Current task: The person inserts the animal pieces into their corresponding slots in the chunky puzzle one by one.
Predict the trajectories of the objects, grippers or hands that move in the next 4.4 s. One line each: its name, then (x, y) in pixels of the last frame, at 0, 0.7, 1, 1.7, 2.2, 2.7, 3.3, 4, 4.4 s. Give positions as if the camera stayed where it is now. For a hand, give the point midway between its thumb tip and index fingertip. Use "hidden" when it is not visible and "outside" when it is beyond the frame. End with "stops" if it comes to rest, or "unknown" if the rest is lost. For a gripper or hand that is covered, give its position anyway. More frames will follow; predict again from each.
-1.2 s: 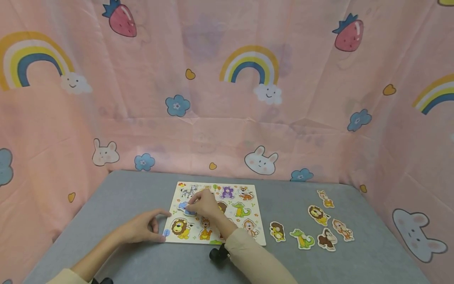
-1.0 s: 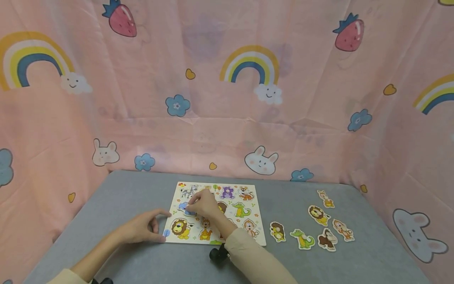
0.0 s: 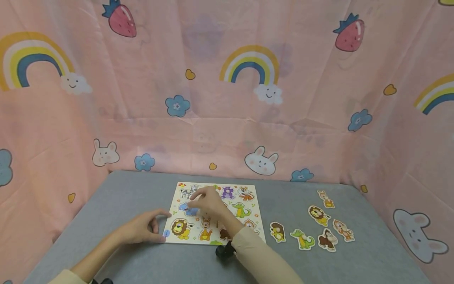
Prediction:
right hand: (196, 202) (209, 195) (217, 194) (250, 194) (274, 199) (283, 213) (284, 226) (281, 229) (283, 230)

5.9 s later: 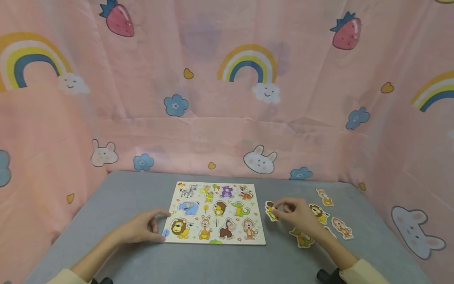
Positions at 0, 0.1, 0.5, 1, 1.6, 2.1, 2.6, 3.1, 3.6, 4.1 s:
brown hedgehog puzzle piece: (272, 211) (269, 208) (257, 205) (245, 203) (233, 200) (225, 200) (220, 205) stops
right hand: (278, 209) (275, 208) (262, 204) (252, 202) (239, 199) (231, 197) (226, 202) (226, 204) stops

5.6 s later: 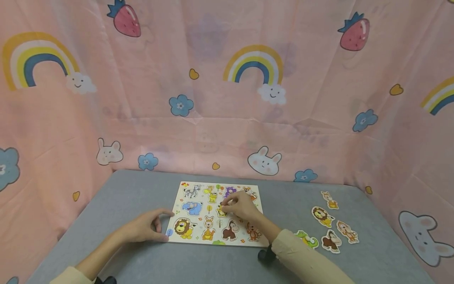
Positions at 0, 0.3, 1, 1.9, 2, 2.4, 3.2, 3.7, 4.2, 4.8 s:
right hand: (228, 206) (228, 206) (228, 207) (243, 194) (246, 193) (260, 190) (292, 202) (306, 213) (315, 225) (317, 234)

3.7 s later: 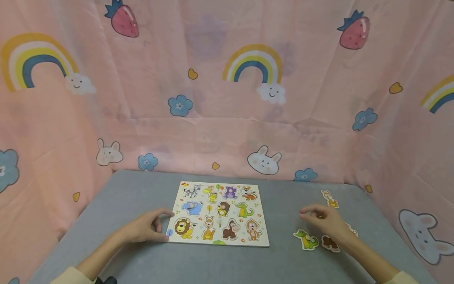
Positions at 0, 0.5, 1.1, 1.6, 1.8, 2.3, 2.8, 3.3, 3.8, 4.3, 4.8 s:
green crocodile puzzle piece: (306, 240) (306, 240) (306, 240) (306, 240) (306, 240) (306, 238) (304, 236) (298, 229) (286, 223) (274, 219) (264, 214)
right hand: (306, 212) (315, 224) (317, 233) (314, 234) (312, 235) (310, 234) (309, 232) (303, 225) (292, 220) (281, 216) (270, 211)

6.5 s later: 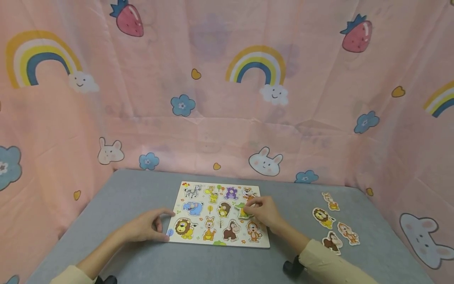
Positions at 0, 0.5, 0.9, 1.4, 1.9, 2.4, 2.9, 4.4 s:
right hand: (251, 207) (251, 208) (251, 207) (251, 208) (251, 208) (251, 208) (250, 209) (275, 201)

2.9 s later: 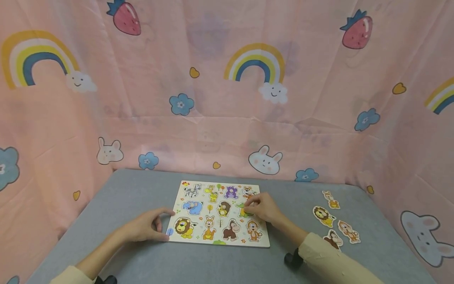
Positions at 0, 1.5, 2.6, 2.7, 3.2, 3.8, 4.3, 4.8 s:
right hand: (250, 208) (275, 200) (324, 201) (326, 203) (331, 211) (329, 211) stops

